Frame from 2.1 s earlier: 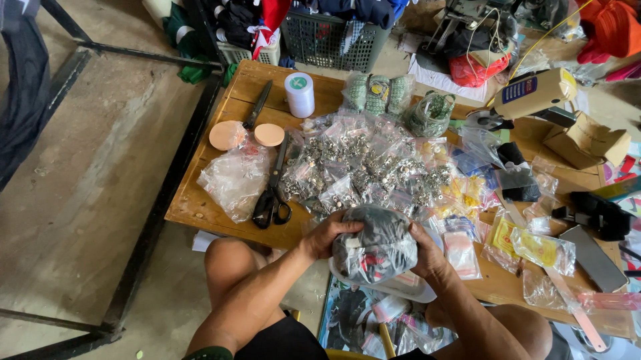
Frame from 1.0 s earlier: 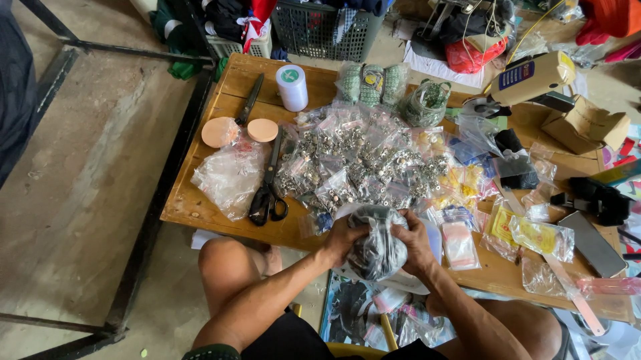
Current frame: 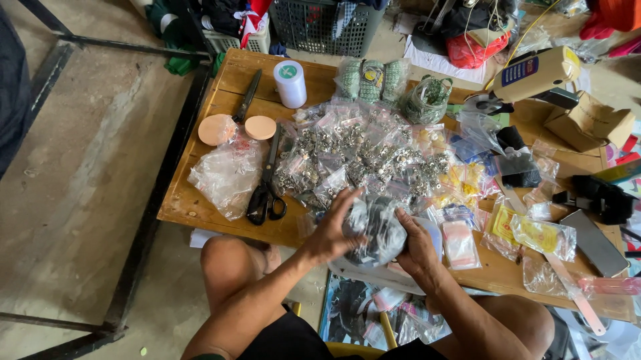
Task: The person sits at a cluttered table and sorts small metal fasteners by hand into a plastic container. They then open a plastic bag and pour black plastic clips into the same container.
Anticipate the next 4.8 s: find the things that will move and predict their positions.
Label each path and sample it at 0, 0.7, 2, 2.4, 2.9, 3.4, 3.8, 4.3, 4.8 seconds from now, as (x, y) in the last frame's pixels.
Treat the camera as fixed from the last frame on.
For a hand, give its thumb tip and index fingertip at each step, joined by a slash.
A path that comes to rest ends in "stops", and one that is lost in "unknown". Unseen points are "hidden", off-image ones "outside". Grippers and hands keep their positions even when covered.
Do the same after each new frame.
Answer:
clear plastic bag of black clips: (375, 230) (365, 217) (367, 220) (364, 225) (356, 217) (362, 220) (351, 212) (366, 222) (352, 211)
left hand: (366, 236)/(361, 193) (364, 207)/(358, 211) (371, 226)/(363, 200) (362, 215)/(363, 208) (352, 201)/(352, 198) (362, 203)/(357, 198) (348, 190)/(345, 189) (376, 221)/(371, 203) (353, 195)/(347, 197)
right hand: (396, 208)/(390, 216) (369, 236)/(383, 219) (372, 230)/(377, 230) (369, 236)/(371, 234) (379, 248)/(379, 234) (377, 228)/(385, 212) (382, 253)/(381, 242) (372, 227)/(380, 212) (380, 246)/(385, 235)

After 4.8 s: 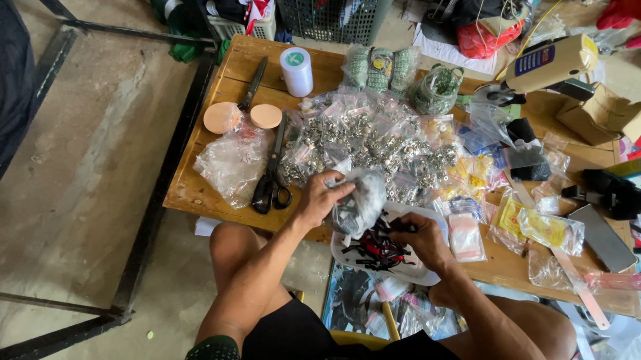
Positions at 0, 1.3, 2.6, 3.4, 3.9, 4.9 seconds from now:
clear plastic bag of black clips: (358, 203) (361, 208) (364, 213) (364, 214) (364, 215) (378, 231)
red fabric pieces: (376, 245) (381, 229) (393, 225) (395, 237) (419, 232) (454, 260)
left hand: (360, 187)/(353, 188) (364, 190)/(358, 191) (366, 192)/(362, 192) (366, 191)/(362, 191) (366, 194)/(362, 195) (380, 216)/(378, 214)
right hand: (385, 239)/(390, 228) (384, 246)/(387, 248) (389, 229)/(395, 225) (396, 242)/(399, 235) (406, 233)/(409, 227) (439, 229)/(439, 246)

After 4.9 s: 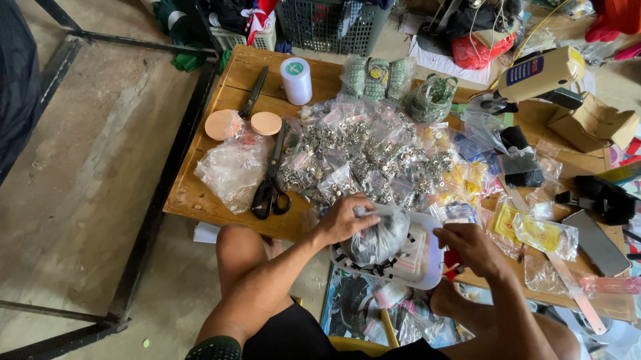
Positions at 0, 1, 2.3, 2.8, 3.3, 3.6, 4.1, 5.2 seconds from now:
clear plastic bag of black clips: (377, 236) (381, 238) (367, 224) (372, 225) (381, 229) (388, 223) (381, 228) (367, 212)
red fabric pieces: (452, 264) (459, 306) (397, 302) stops
left hand: (379, 221)/(377, 220) (370, 232)/(378, 222) (355, 206)/(358, 206) (360, 207)/(362, 209) (374, 221)/(367, 195) (381, 267)/(384, 198) (368, 233)/(374, 200) (352, 228)/(350, 224)
right hand: (436, 233)/(437, 251) (439, 285)/(440, 295) (373, 256)/(385, 226) (413, 221)/(404, 212) (378, 226)/(388, 210) (395, 209)/(397, 215) (380, 242)/(389, 206) (384, 226)/(378, 204)

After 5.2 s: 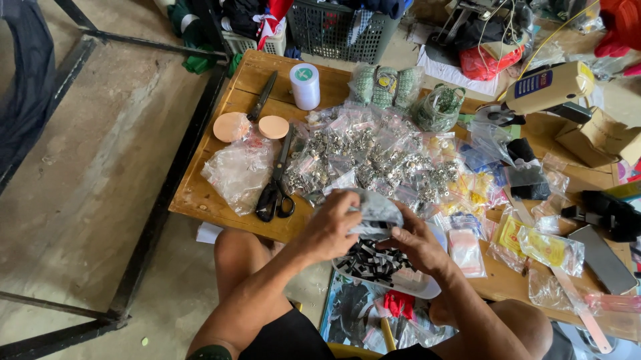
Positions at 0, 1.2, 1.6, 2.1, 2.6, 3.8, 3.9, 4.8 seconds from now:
clear plastic bag of black clips: (373, 213) (331, 201) (329, 207) (355, 211) (377, 247) (374, 249) (370, 248) (375, 229)
bunch of loose black clips: (373, 262) (372, 245) (372, 247) (394, 246) (419, 259) (381, 245) (376, 243) hidden
left hand: (357, 228)/(355, 224) (327, 211)/(320, 206) (320, 199)/(320, 199) (338, 197)/(340, 200) (367, 225)/(364, 229) (373, 230)/(372, 235) (369, 225)/(368, 230) (356, 203)/(362, 200)
right hand: (389, 227)/(383, 206) (386, 262)/(366, 231) (382, 249)/(370, 241) (395, 248)/(386, 237) (424, 257)/(414, 249) (387, 246)/(380, 244) (385, 247)/(374, 237) (391, 254)/(395, 251)

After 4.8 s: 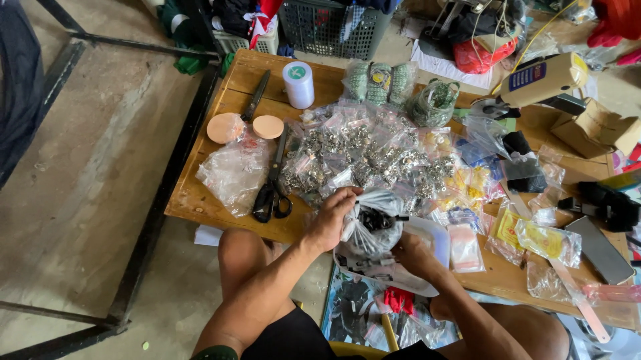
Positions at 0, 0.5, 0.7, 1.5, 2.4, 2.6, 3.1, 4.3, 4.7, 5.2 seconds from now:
stack of small clear zip bags: (417, 241) (417, 241) (387, 267) (404, 246) (464, 220) (462, 229) stops
small clear zip bag: hidden hidden hidden hidden (405, 260) (405, 260) (407, 252) (453, 218) (484, 223) (484, 223)
right hand: (389, 248)/(392, 245) (378, 255)/(384, 237) (385, 260)/(395, 253) (402, 247)/(401, 252) (469, 212)/(474, 203) (413, 249)/(410, 243) (409, 268)/(409, 235) (430, 229)/(434, 221) (394, 253)/(398, 249) (455, 226)/(458, 213)

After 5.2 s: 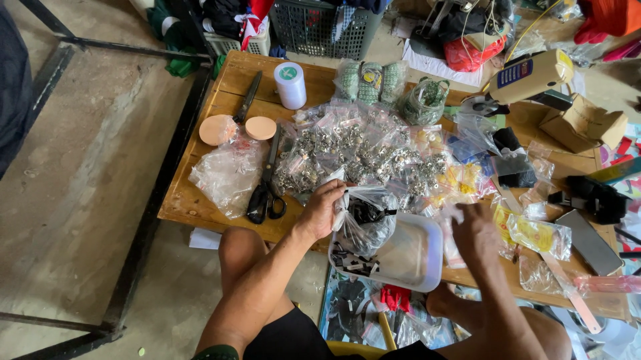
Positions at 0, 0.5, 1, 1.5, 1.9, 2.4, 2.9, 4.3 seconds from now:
clear plastic bag of black clips: (366, 218) (364, 211) (364, 207) (363, 210) (364, 210) (366, 211) (366, 214) (371, 238)
small handful of black clips: (354, 262) (355, 264) (360, 261) (362, 267) (362, 265) (370, 249) (371, 258) (369, 224)
left hand: (347, 190)/(350, 191) (341, 182)/(342, 185) (338, 179)/(338, 182) (339, 180)/(340, 183) (339, 182)/(340, 184) (341, 181)/(341, 184) (343, 184)/(343, 187) (368, 211)/(367, 217)
right hand: (450, 223)/(453, 210) (345, 249)/(359, 230) (344, 255)/(353, 232) (360, 262)/(360, 255) (370, 279)/(374, 256) (385, 226)/(390, 232) (385, 236)/(379, 238) (375, 237)/(367, 236)

